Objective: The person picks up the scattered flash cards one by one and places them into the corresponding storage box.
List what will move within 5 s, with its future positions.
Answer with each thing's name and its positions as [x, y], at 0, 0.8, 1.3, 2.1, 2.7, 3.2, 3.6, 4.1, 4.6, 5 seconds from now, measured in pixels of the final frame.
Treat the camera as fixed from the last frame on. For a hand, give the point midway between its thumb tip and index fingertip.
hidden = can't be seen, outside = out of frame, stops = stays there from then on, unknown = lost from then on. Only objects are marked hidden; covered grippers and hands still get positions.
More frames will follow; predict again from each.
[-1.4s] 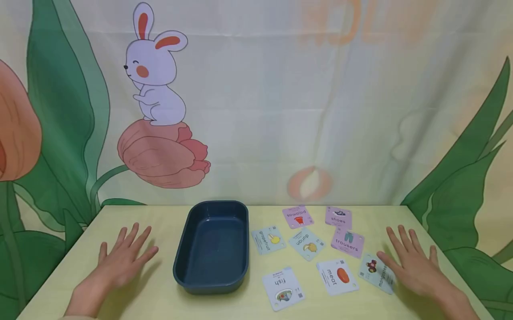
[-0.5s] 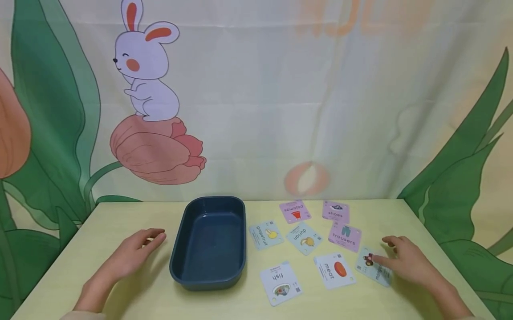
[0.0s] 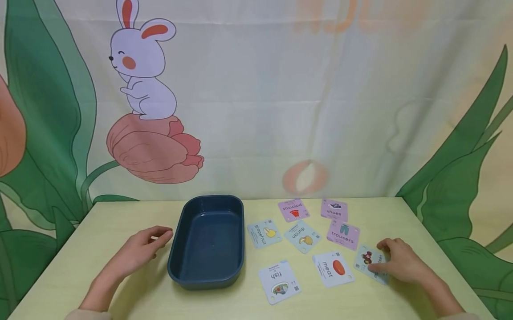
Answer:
mangosteen flash card: [373, 264] [374, 265] [372, 266] [369, 255] [344, 244] [308, 235] [274, 230] [240, 223] [213, 221] [204, 224]
right hand: [354, 245] [356, 242] [358, 242] [357, 236] [336, 227] [307, 218] [278, 216] [247, 209] [221, 208] [213, 209]

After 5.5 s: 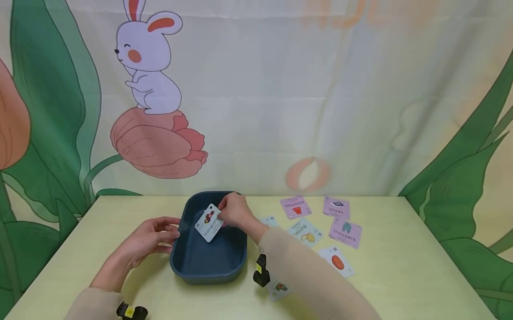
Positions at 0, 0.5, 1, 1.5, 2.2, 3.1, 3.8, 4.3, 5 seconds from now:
fish flash card: [279, 288] [279, 288] [279, 288] [279, 288] [279, 288] [279, 288] [281, 276] [281, 274] [281, 270]
right hand: [217, 207] [216, 203] [218, 199] [233, 197] [255, 219] [272, 247] stops

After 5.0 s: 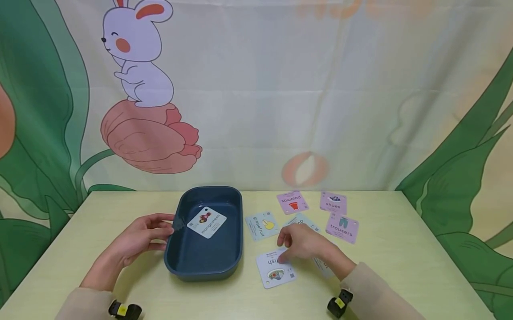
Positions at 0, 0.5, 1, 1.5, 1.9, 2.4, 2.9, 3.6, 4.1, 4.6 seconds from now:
fish flash card: [276, 268] [276, 268] [275, 267] [272, 264] [271, 259] [265, 242] [247, 224] [216, 237] [202, 248] [201, 248]
right hand: [272, 243] [274, 245] [274, 241] [274, 238] [275, 235] [272, 221] [256, 207] [227, 215] [212, 225] [213, 225]

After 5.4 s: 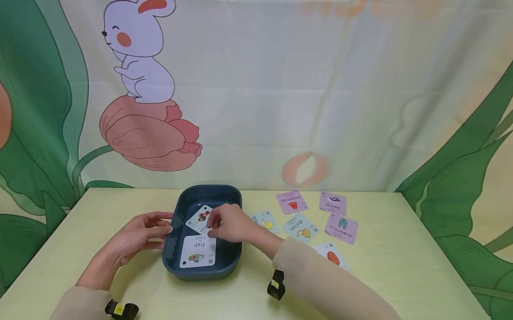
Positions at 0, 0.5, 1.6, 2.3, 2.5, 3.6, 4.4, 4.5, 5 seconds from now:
grapefruit flash card: [265, 222] [265, 222] [265, 222] [262, 225] [261, 225] [263, 231] stops
right hand: [209, 224] [224, 222] [262, 215] [258, 213] [258, 214] [261, 212] [260, 210] stops

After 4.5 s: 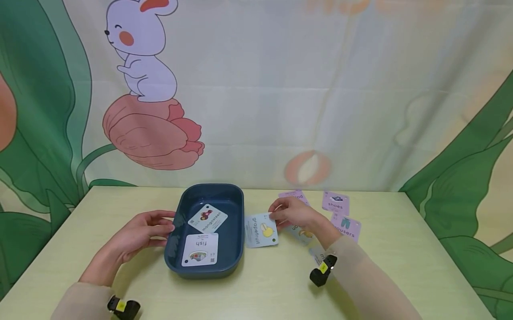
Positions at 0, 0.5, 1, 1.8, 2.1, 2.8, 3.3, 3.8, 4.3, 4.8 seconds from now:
grapefruit flash card: [261, 230] [263, 229] [264, 219] [225, 223] [213, 230] [202, 248] [204, 251] stops
right hand: [263, 209] [265, 207] [265, 199] [233, 203] [222, 208] [211, 222] [212, 221] [216, 217] [242, 208] [271, 209]

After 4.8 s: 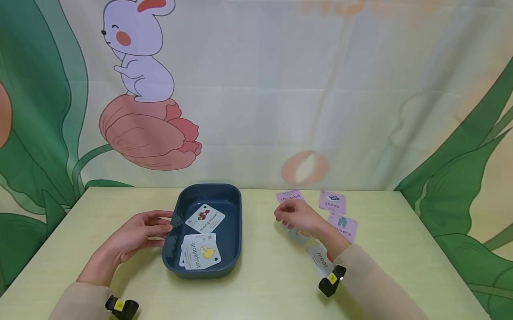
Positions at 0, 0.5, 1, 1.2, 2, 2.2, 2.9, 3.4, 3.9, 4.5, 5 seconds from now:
durian flash card: [297, 233] [297, 233] [298, 226] [299, 226] [302, 230] [302, 230] [294, 224] [282, 221] [259, 220] [229, 225] [211, 238]
right hand: [268, 209] [283, 209] [287, 211] [288, 211] [290, 211] [290, 211] [285, 203] [275, 200] [255, 198] [230, 201] [215, 211]

